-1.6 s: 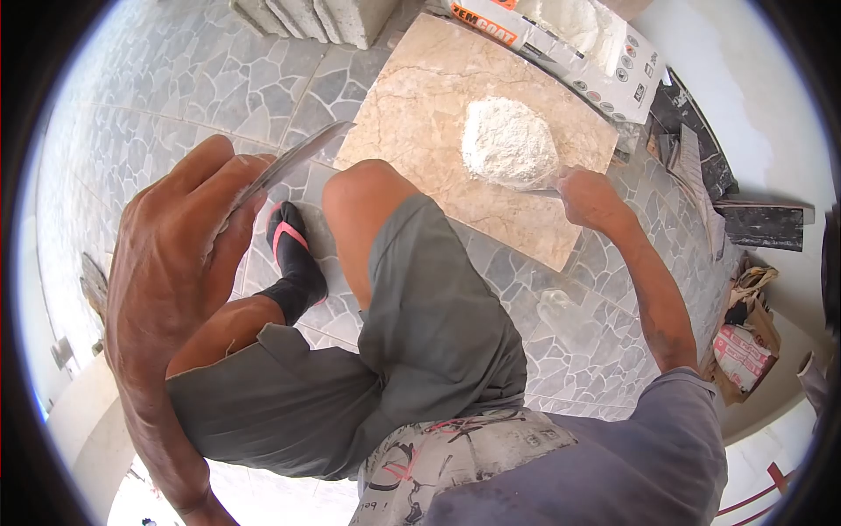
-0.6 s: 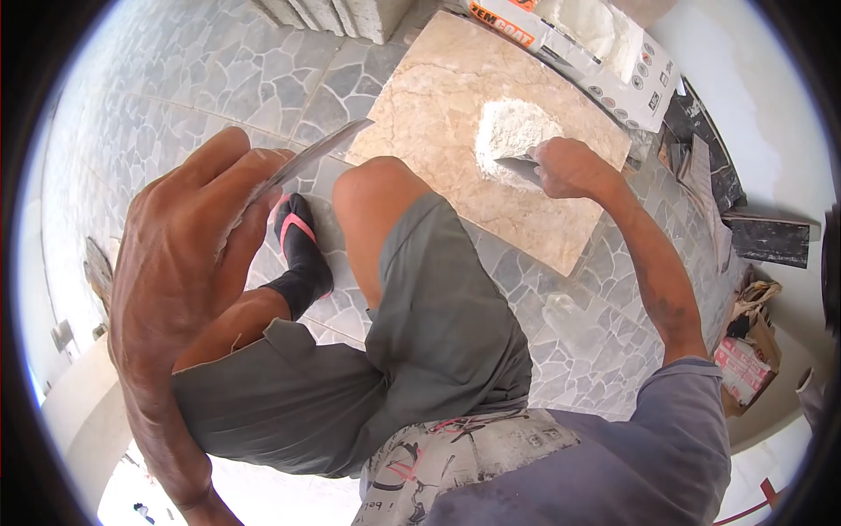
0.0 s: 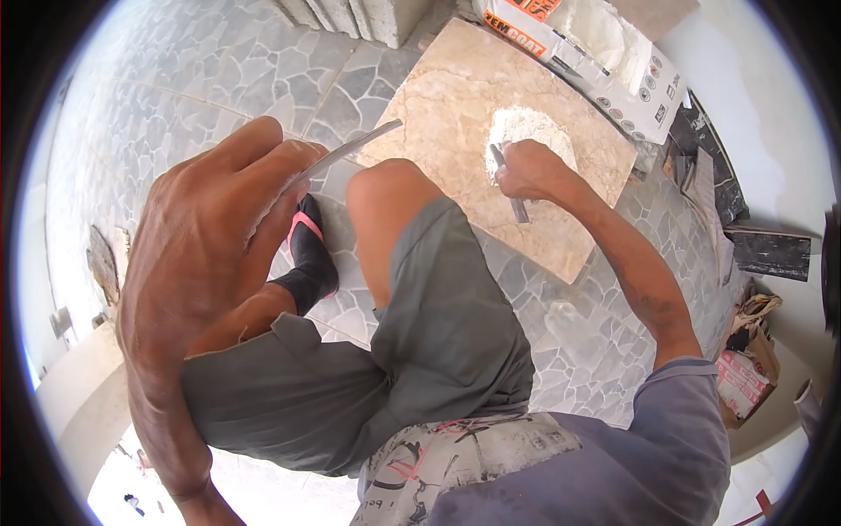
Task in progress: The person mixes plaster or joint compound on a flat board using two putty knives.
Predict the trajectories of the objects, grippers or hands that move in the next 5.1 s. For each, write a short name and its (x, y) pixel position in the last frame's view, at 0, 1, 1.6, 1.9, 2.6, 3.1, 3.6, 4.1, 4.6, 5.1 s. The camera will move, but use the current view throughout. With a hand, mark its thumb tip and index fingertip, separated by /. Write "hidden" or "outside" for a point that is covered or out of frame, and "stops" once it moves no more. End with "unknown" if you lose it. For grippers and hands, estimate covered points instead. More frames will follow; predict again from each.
wide metal putty knife: (335, 155) (323, 156) (493, 53) (551, 125) (559, 126) (534, 112) (503, 109) (473, 101) (489, 110) (496, 112)
dark metal putty knife: (509, 184) (490, 173) (555, 154) (569, 170) (556, 166) (615, 212) (574, 227) (542, 214) (546, 210) (526, 209)
left hand: (287, 193)/(294, 165) (274, 193)/(288, 158) (462, 59)/(466, 34) (517, 116)/(528, 108) (532, 128)/(538, 120) (536, 104)/(540, 94) (511, 101)/(517, 90) (485, 93)/(482, 90) (502, 99)/(496, 94) (508, 103)/(501, 98)
right hand: (509, 173)/(518, 168) (484, 165)/(485, 163) (582, 171)/(581, 165) (595, 196)/(590, 179) (586, 198)/(578, 168) (630, 227)/(625, 219) (573, 247)/(584, 226) (537, 234)/(548, 209) (540, 233)/(550, 205) (516, 227)/(527, 202)

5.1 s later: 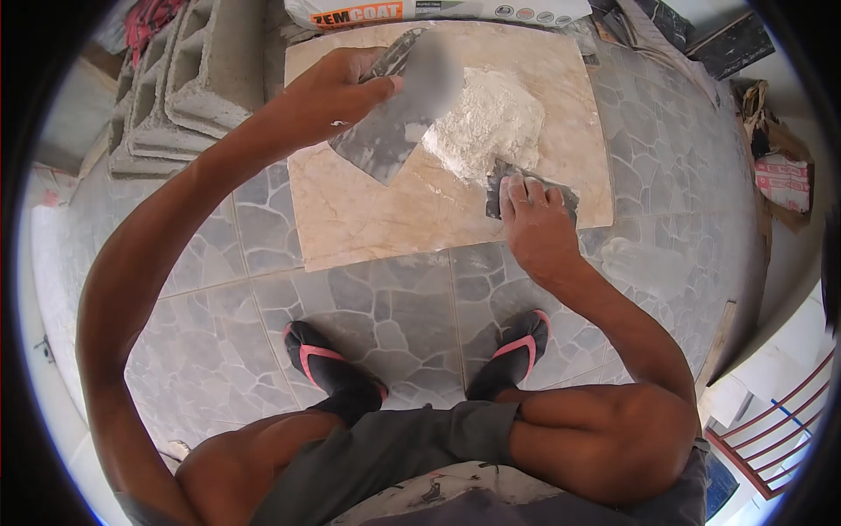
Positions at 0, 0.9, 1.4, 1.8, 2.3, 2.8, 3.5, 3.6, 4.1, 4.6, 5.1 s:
wide metal putty knife: (397, 108) (386, 107) (366, 78) (347, 84) (342, 75) (340, 83) (358, 91) (358, 90) (369, 102) (363, 110) (371, 107)
dark metal putty knife: (518, 188) (479, 180) (460, 172) (447, 146) (459, 131) (470, 84) (525, 89) (531, 104) (539, 143) (535, 151) (540, 128)
left hand: (401, 87)/(391, 87) (390, 83)/(377, 94) (363, 55)/(351, 70) (343, 58)/(344, 59) (334, 54)/(325, 71) (336, 57)/(327, 72) (354, 67)/(342, 84) (357, 67)/(344, 85) (368, 86)/(362, 96) (357, 89)/(356, 102) (372, 89)/(366, 98)
right hand: (521, 217)/(513, 180) (465, 210)/(467, 187) (445, 196)/(445, 172) (439, 176)/(435, 149) (442, 141)/(443, 124) (504, 98)/(494, 89) (564, 107)/(545, 93) (570, 121)/(551, 104) (574, 166)/(553, 143) (567, 176)/(546, 146) (568, 158)/(559, 140)

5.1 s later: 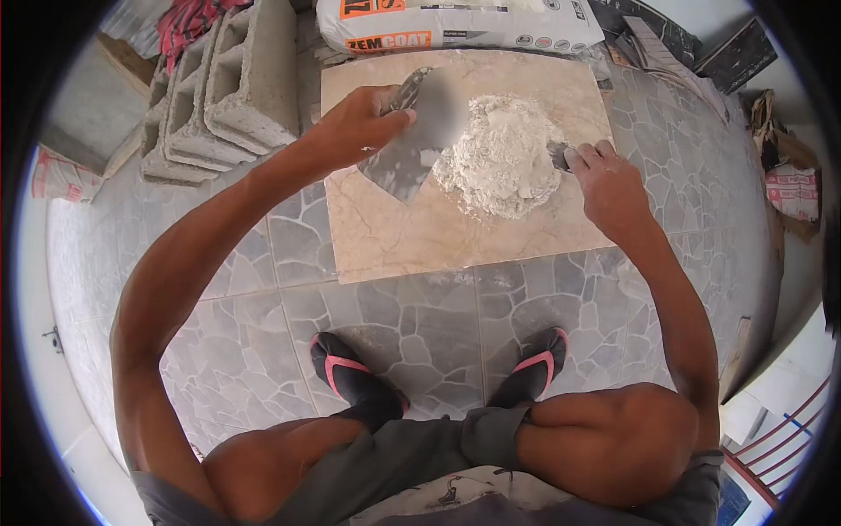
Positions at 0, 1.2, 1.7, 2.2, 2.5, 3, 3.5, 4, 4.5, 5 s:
wide metal putty knife: (411, 134) (416, 134) (409, 134) (413, 133) (407, 128) (385, 128) (399, 130) stops
dark metal putty knife: (560, 155) (537, 124) (546, 159) (569, 184) (520, 183) (504, 128) (555, 137) (552, 175) (544, 194) (521, 147)
left hand: (414, 118)/(406, 126) (418, 119)/(412, 124) (411, 118)/(406, 126) (414, 113)/(405, 127) (400, 108)/(391, 122) (380, 107)/(374, 120) (398, 109)/(387, 122) (404, 112)/(391, 125) (403, 112)/(386, 128) (394, 113)/(389, 121)
right hand: (585, 183)/(577, 166) (567, 131)/(560, 127) (572, 165)/(565, 156) (574, 176)/(578, 169) (521, 166)/(532, 169) (541, 131)/(522, 121) (589, 147)/(578, 138) (591, 186)/(576, 174) (582, 201)/(571, 192) (551, 157)/(542, 146)

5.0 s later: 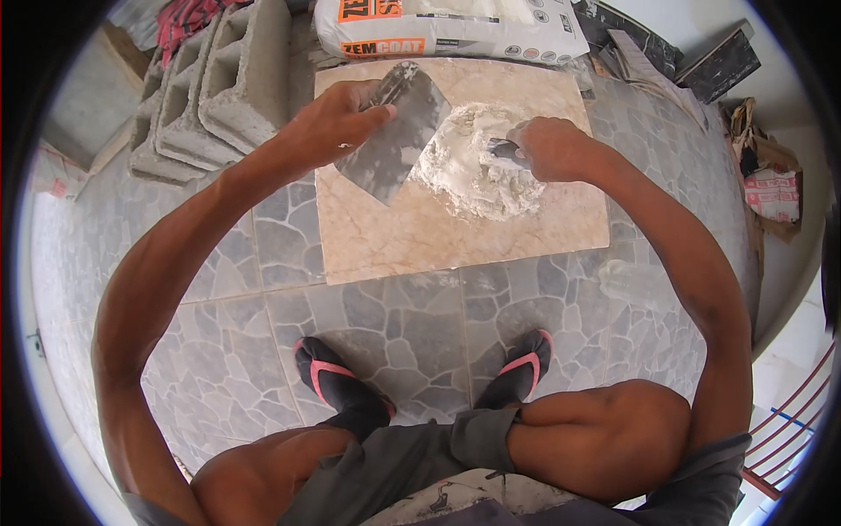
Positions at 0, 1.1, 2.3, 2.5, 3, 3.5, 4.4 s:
wide metal putty knife: (396, 131) (388, 129) (380, 129) (384, 129) (384, 127) (378, 128) (389, 132)
dark metal putty knife: (507, 150) (523, 126) (495, 113) (469, 133) (514, 128) (505, 100) (548, 139)
left hand: (389, 110)/(383, 119) (386, 108)/(377, 119) (382, 108)/(371, 122) (383, 108)/(369, 124) (379, 109)/(371, 123) (375, 109)/(363, 123) (383, 112)/(375, 123)
right hand: (536, 159)/(527, 149) (524, 121)/(530, 113) (524, 129)/(507, 122) (502, 133)/(494, 126) (536, 141)/(521, 136) (538, 111)/(529, 103) (557, 137)/(558, 129)

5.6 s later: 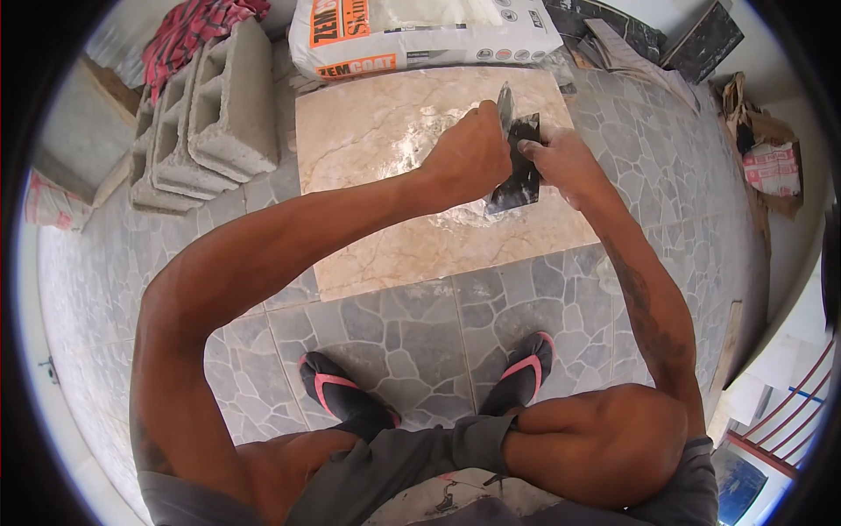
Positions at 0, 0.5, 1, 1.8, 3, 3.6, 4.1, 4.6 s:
wide metal putty knife: (505, 110) (482, 116) (481, 126) (471, 117) (478, 109) (437, 114) (473, 114) (474, 87)
dark metal putty knife: (518, 164) (574, 214) (500, 218) (561, 167) (529, 152) (524, 123) (511, 140) (548, 146)
left hand: (496, 154)/(485, 141) (473, 118)/(463, 111) (470, 123)/(470, 108) (461, 122)/(451, 113) (472, 128)/(457, 119) (432, 110)/(415, 106) (459, 135)/(449, 121) (466, 99)/(453, 91)
right hand: (520, 143)/(514, 147) (586, 204)/(581, 206) (516, 205)/(510, 206) (571, 160)/(569, 161) (544, 139)/(544, 141) (520, 102)/(531, 98) (506, 119)/(502, 119) (555, 133)/(556, 140)

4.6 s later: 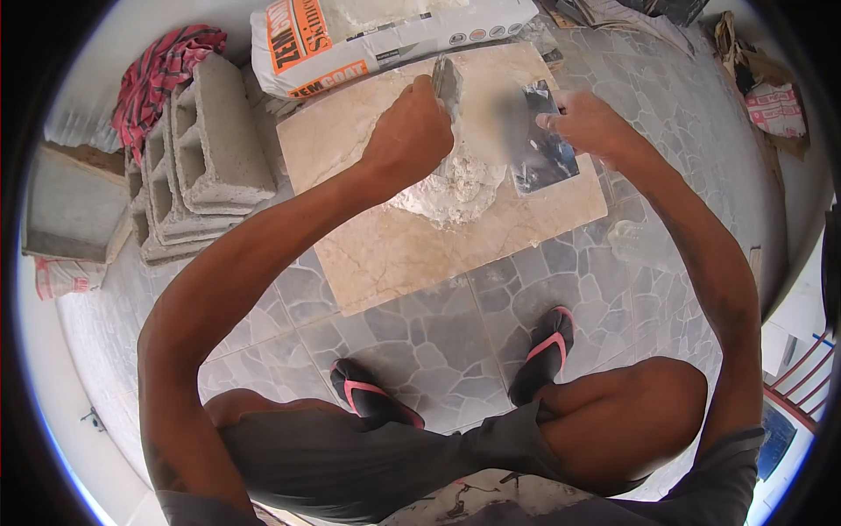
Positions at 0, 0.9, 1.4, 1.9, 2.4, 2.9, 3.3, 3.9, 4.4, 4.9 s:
wide metal putty knife: (447, 92) (465, 126) (461, 116) (438, 111) (468, 137) (445, 100) (474, 139) (431, 90) (447, 123) (447, 101)
dark metal putty knife: (536, 137) (478, 195) (505, 225) (437, 224) (461, 190) (500, 201) (457, 200) (542, 190) (492, 170) (482, 234)
left hand: (440, 108)/(426, 101) (452, 136)/(442, 127) (429, 129)/(437, 113) (422, 111)/(427, 88) (437, 138)/(447, 121) (431, 105)/(425, 95) (453, 145)/(448, 132) (417, 105)/(414, 88) (440, 120)/(429, 113) (424, 114)/(424, 97)
right hand: (541, 124)/(544, 128) (491, 184)/(488, 178) (516, 226)/(515, 226) (448, 227)/(454, 218) (475, 187)/(476, 185) (515, 200)/(515, 202) (470, 192)/(471, 184) (552, 185)/(551, 183) (502, 162)/(501, 156) (496, 233)/(499, 231)

